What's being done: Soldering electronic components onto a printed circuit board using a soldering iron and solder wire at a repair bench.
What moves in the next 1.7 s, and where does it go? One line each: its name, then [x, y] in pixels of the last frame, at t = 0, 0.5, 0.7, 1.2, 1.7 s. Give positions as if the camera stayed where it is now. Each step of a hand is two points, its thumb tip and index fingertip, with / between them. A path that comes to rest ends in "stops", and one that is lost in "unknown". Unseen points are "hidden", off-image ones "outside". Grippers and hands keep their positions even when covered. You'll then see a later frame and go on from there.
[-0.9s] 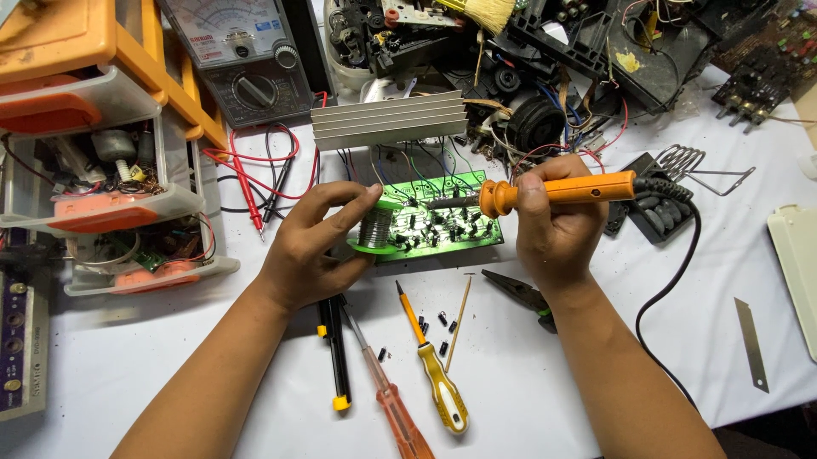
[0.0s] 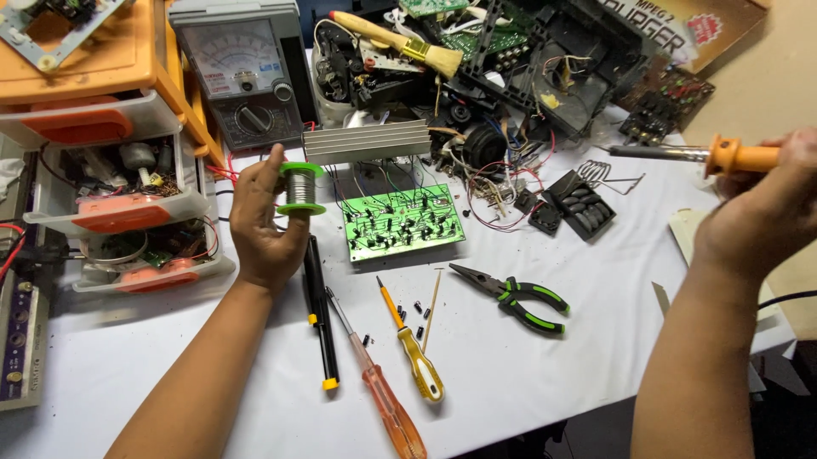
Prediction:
orange soldering iron: [756, 158] [735, 166] [700, 173] [682, 196] [675, 195]
green spool of solder wire: [301, 189] [293, 187] [294, 187] [293, 189] [249, 168]
left hand: [303, 197]/[275, 150] [295, 199]/[267, 147] [293, 198]/[266, 148] [295, 201]/[269, 150] [247, 197]/[216, 120]
right hand: [807, 141]/[767, 153] [745, 147]/[737, 164] [710, 153]/[699, 165] [677, 178]/[675, 184] [639, 241]/[641, 224]

